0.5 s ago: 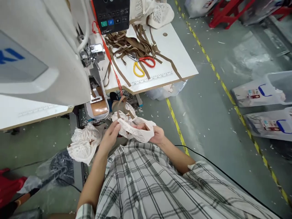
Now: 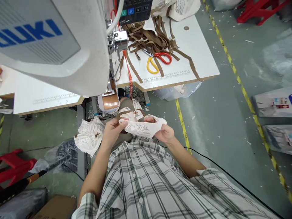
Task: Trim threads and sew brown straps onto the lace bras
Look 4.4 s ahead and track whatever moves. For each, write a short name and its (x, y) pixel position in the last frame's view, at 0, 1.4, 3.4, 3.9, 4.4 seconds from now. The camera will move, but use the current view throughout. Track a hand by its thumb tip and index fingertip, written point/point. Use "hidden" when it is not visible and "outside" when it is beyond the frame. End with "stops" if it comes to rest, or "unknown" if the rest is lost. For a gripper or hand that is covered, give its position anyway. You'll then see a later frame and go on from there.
pale lace bra with brown straps: (141, 127) (141, 136) (134, 117) stops
pale lace bra with brown straps: (89, 137) (89, 137) (91, 138) (93, 145) (108, 150)
left hand: (127, 121)/(128, 120) (104, 121)/(104, 123) (84, 150)/(83, 155) (95, 155)/(97, 161) (91, 144)/(92, 141)
right hand: (157, 126)/(148, 120) (144, 155)/(138, 148) (141, 119)/(142, 119) (89, 141)/(92, 140) (98, 143)/(99, 146)

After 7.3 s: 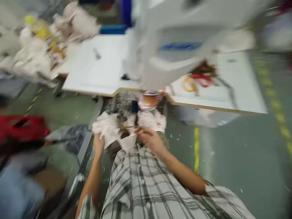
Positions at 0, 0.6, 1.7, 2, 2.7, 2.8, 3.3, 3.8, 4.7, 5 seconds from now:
pale lace bra with brown straps: (122, 137) (117, 141) (133, 123) (125, 120) (125, 118) (126, 118) (132, 117) (133, 118) (136, 119) (136, 121)
red and yellow scissors: (196, 82) (196, 82) (196, 82) (190, 77) (209, 96) (212, 100) (152, 132) (150, 130) (148, 132) (148, 133)
left hand: (104, 133)/(101, 130) (107, 140)/(104, 139) (125, 116)/(121, 120) (123, 114)/(121, 116) (131, 120)/(127, 120) (131, 120)/(127, 120) (134, 120)/(133, 118) (135, 121)/(134, 119) (136, 124)/(137, 125) (135, 125)/(134, 124)
right hand: (137, 138)/(137, 136) (130, 141)/(131, 140) (153, 123)/(149, 119) (188, 81)/(197, 74) unknown

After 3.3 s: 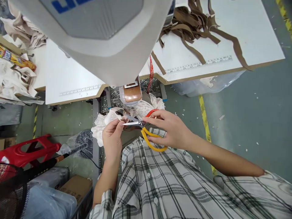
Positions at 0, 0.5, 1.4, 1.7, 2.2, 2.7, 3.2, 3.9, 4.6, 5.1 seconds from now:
pale lace bra with brown straps: (120, 118) (121, 119) (126, 119) (126, 120) (128, 121) stops
red and yellow scissors: (148, 126) (145, 125) (143, 128) (144, 129) (147, 131) (152, 129) (145, 128) (145, 128) (143, 128) (165, 114)
left hand: (123, 121)/(122, 119) (124, 122)/(123, 120) (127, 124)/(128, 125) (126, 127)/(125, 125) (127, 125)/(126, 125) (125, 125)/(124, 123) (126, 125)/(126, 123) (125, 125)/(123, 124) (128, 125)/(126, 123) (123, 125)/(122, 124)
right hand: (149, 134)/(141, 119) (144, 131)/(138, 116) (141, 131)/(135, 118) (143, 132)/(136, 119) (145, 136)/(137, 122) (150, 133)/(143, 120) (145, 132)/(138, 119) (143, 132)/(137, 119) (142, 131)/(136, 120) (162, 117)/(158, 106)

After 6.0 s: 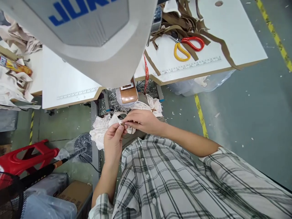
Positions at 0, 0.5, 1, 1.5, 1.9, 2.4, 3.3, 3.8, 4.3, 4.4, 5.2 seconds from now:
pale lace bra with brown straps: (121, 123) (122, 123) (115, 127) (136, 111) (135, 110) (134, 110) (131, 114) (134, 118) (132, 120) (135, 121) (145, 127)
black thread snips on red cord: hidden hidden (169, 87) (204, 95) (138, 119) (133, 117) (133, 113) (147, 108) (184, 92) (162, 106) (153, 117)
left hand: (124, 126)/(123, 125) (114, 130)/(116, 124) (105, 126)/(100, 132) (118, 109)/(116, 110) (125, 113)/(123, 111) (124, 114)/(123, 112) (128, 117)/(127, 114) (122, 115)/(122, 117) (117, 116)/(118, 120) (120, 117)/(121, 118) (134, 120)/(134, 120)
right hand: (126, 123)/(123, 123) (146, 98)/(148, 105) (177, 68)/(169, 70) (197, 83)/(188, 85) (135, 120)/(132, 122) (130, 118)/(130, 122) (130, 115)/(133, 117) (140, 109)/(143, 110) (167, 98)/(168, 100) (154, 107)/(154, 105) (145, 119)/(145, 122)

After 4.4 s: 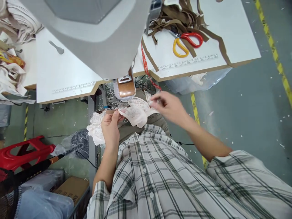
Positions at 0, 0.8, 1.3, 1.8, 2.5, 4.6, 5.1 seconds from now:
pale lace bra with brown straps: (132, 115) (142, 121) (139, 119) (145, 128) (209, 139) (137, 95) (138, 95)
black thread snips on red cord: (159, 101) (150, 110) (170, 96) (145, 113) hidden hidden hidden
left hand: (117, 111)/(119, 113) (131, 114)/(131, 114) (123, 113)/(124, 114) (137, 116)/(134, 116) (219, 106)/(190, 132) (131, 100)/(132, 84) (131, 100)/(132, 85)
right hand: (152, 102)/(152, 100) (142, 112)/(142, 116) (167, 96)/(167, 99) (137, 119)/(138, 118) (228, 81)/(210, 87) unknown

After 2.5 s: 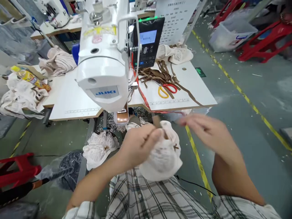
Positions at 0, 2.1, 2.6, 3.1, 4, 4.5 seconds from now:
pale lace bra with brown straps: (161, 153) (131, 123) (132, 123) (133, 123) (128, 126) (127, 128)
left hand: (163, 136)/(153, 150) (127, 126)/(128, 116) (127, 126)/(128, 116) (128, 127)/(127, 117) (116, 121)/(115, 121) (115, 120)/(115, 123)

